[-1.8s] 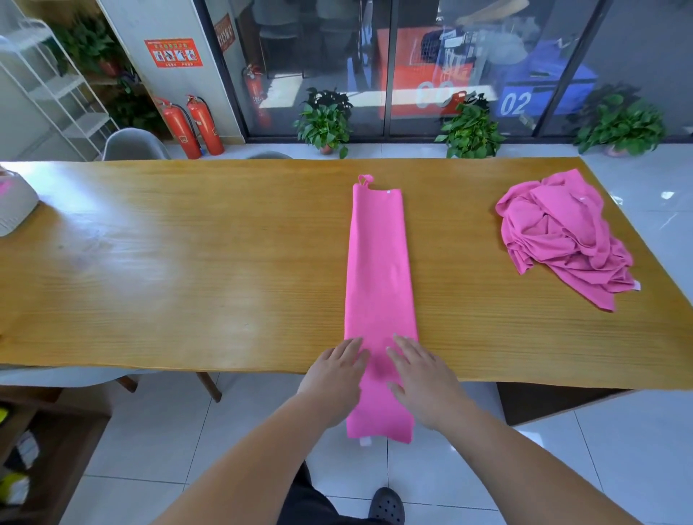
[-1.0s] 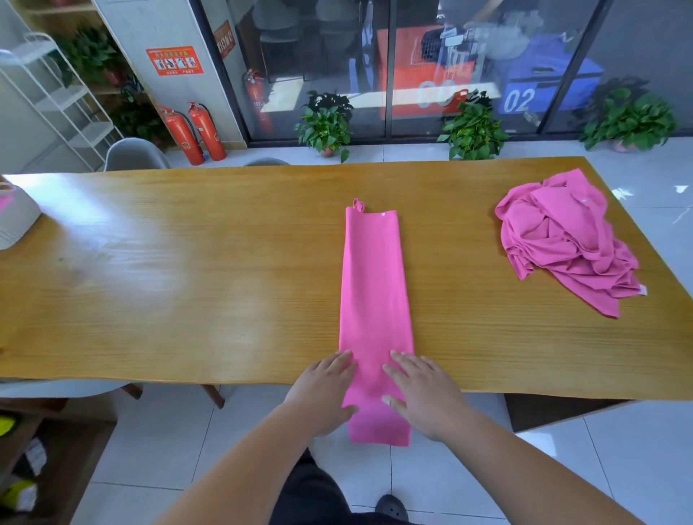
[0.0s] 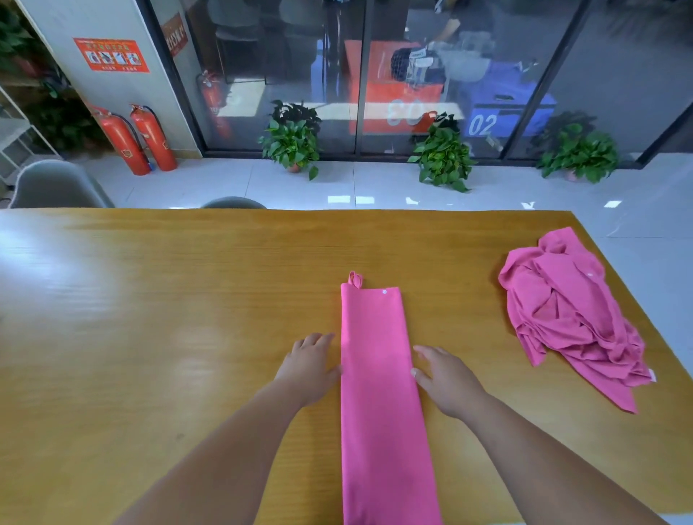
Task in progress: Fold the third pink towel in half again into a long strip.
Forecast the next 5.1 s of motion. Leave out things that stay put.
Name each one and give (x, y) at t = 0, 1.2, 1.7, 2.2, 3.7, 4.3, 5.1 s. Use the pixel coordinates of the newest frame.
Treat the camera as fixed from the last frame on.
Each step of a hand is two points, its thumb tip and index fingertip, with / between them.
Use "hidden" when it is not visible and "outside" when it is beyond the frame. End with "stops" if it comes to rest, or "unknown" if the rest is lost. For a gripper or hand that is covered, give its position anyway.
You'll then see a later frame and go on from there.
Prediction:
pink towel with hanging loop: (384, 433) (376, 396) (375, 400) (376, 397) (379, 386) (376, 376) (381, 351)
left hand: (342, 365)/(331, 331) (352, 310)/(352, 290) (343, 295)/(330, 300) (343, 295)/(332, 298) (325, 308)/(318, 287) (318, 320)/(310, 296) (317, 319)/(309, 296)
right hand: (414, 368)/(417, 345) (383, 294)/(382, 287) (390, 296)/(388, 294) (384, 292)/(389, 291) (371, 296)/(379, 276) (337, 319)/(346, 288) (348, 316)/(359, 286)

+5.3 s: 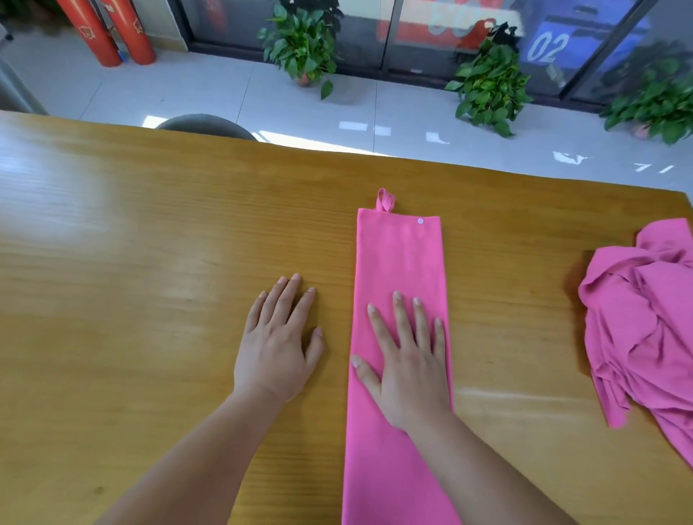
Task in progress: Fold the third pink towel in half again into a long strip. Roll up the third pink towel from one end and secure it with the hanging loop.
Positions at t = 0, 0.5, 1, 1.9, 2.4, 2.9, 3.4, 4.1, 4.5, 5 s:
pink towel with hanging loop: (401, 373) (405, 362) (404, 328) (402, 289) (400, 281) (401, 286) (402, 292) (402, 292) (400, 304) (398, 302)
left hand: (315, 325)/(306, 287) (315, 325)/(306, 287) (315, 324)/(307, 287) (315, 325)/(307, 287) (315, 325)/(306, 287) (318, 326)/(308, 290) (391, 499)/(384, 431) outside/(352, 495) outside outside
right hand: (359, 353)/(381, 304) (357, 383)/(382, 334) (360, 364)/(384, 317) (365, 324)/(389, 283) (361, 362)/(388, 317) (368, 422)/(393, 370) (402, 476)/(416, 424) outside/(456, 511) outside outside/(457, 514)

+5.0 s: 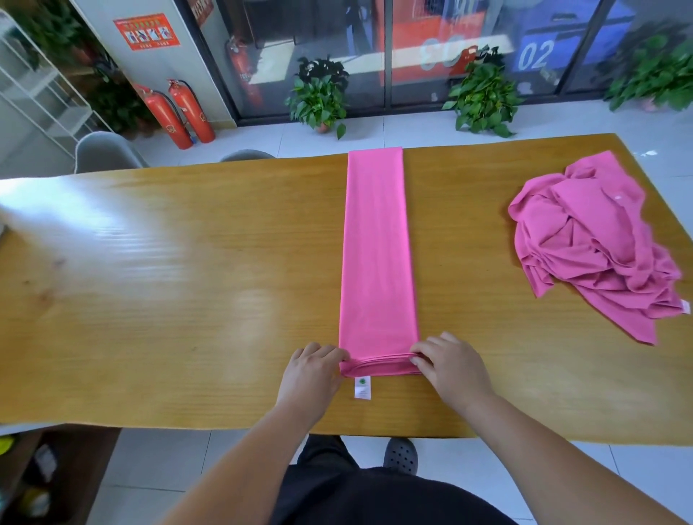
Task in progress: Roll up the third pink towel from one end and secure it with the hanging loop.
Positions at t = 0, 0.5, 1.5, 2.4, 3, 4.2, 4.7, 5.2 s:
left hand: (344, 377)/(348, 362) (339, 360)/(342, 353) (343, 365)/(347, 350) (329, 348)/(344, 335) (339, 329)/(336, 318) (346, 330)/(344, 317) (348, 326)/(344, 324) (345, 343)/(351, 320)
right hand: (413, 358)/(413, 354) (414, 376)/(417, 363) (418, 363)/(414, 348) (430, 344)/(412, 331) (416, 326)/(413, 308) (420, 327)/(415, 316) (420, 326)/(422, 319) (423, 338)/(417, 319)

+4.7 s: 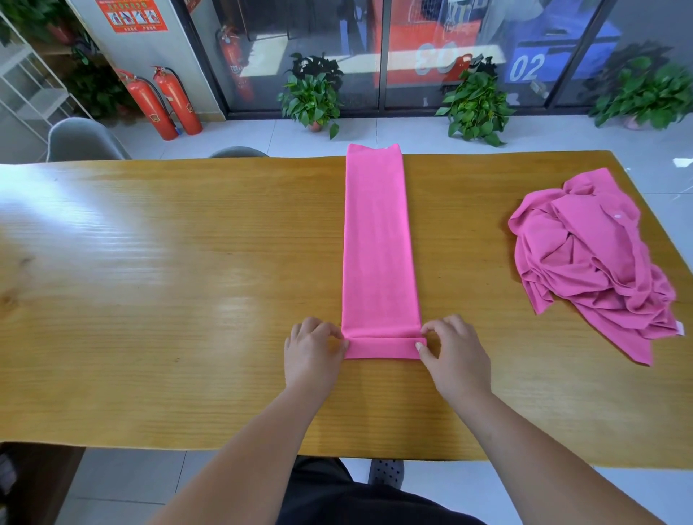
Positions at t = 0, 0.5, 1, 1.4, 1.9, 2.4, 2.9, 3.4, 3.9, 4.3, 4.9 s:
pink towel with hanging loop: (379, 252) (378, 250) (380, 256) (379, 253) (380, 250) (380, 259) (379, 256) (383, 264) (384, 260) (384, 262) (386, 268)
left hand: (345, 340)/(341, 337) (341, 357)/(348, 333) (346, 346)/(334, 341) (331, 347)/(346, 344) (347, 339)/(341, 322) (348, 333)/(346, 330) (347, 353)/(349, 325) (347, 336)/(338, 328) (338, 326)/(349, 316) (352, 337)/(347, 306) (350, 321)/(351, 317)
right hand: (420, 342)/(423, 334) (423, 354)/(416, 333) (421, 344)/(424, 334) (428, 351)/(419, 336) (421, 337)/(416, 318) (424, 332)/(428, 327) (422, 345)/(420, 317) (420, 338)/(418, 331) (426, 331)/(420, 320) (420, 335)/(418, 308) (424, 317)/(426, 318)

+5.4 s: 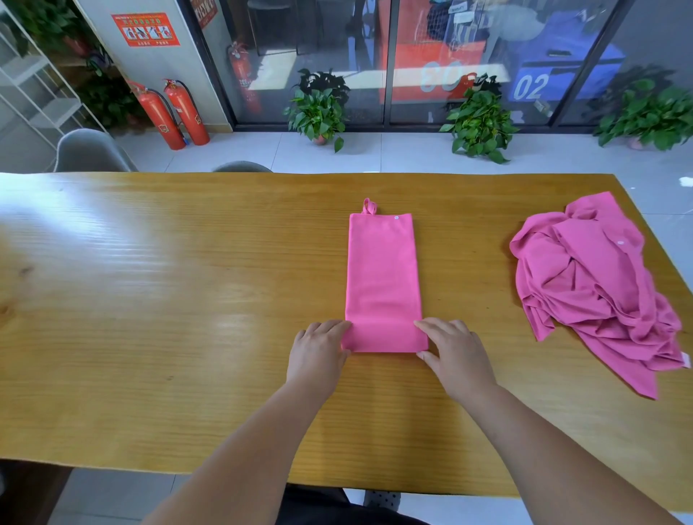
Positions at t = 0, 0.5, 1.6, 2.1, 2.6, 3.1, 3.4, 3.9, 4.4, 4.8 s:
pink towel with hanging loop: (383, 285) (389, 307) (385, 312) (387, 325) (388, 322) (387, 333) (387, 331) (386, 339) (385, 351) (387, 348)
left hand: (347, 350)/(347, 321) (351, 350)/(343, 335) (353, 349)/(354, 340) (353, 350)/(349, 335) (353, 358)/(351, 332) (350, 350)/(354, 345) (356, 359)/(353, 331) (352, 344)/(355, 341) (358, 355)/(351, 333) (352, 340)/(353, 343)
right hand: (419, 351)/(417, 321) (424, 361)/(420, 344) (421, 356)/(420, 342) (419, 355)/(417, 339) (414, 369)/(422, 339) (417, 362)/(419, 349) (415, 364)/(416, 333) (413, 350)/(414, 342) (410, 365)/(413, 342) (414, 355)/(410, 348)

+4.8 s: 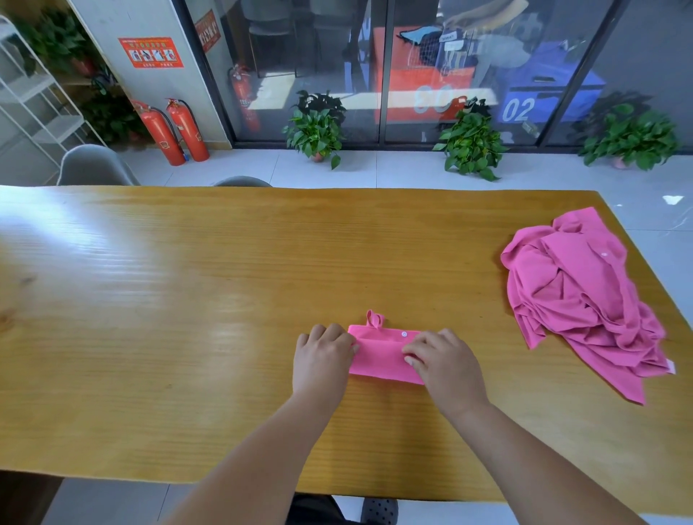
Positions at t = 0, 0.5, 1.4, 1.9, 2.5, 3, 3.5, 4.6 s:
pink towel with hanging loop: (384, 355) (376, 343) (346, 361) (347, 361) (349, 360) (344, 354) (294, 354) (35, 396)
left hand: (350, 348)/(351, 351) (357, 328)/(344, 314) (357, 356)/(339, 316) (358, 357)/(340, 316) (359, 357)/(341, 316) (357, 347)/(339, 337) (309, 343)/(292, 330) (80, 407)/(66, 350)
right hand: (410, 362)/(406, 355) (398, 346)/(390, 319) (378, 382)/(379, 349) (384, 363)/(401, 372) (398, 361)/(400, 360) (387, 344)/(393, 333) (336, 331)/(335, 315) outside

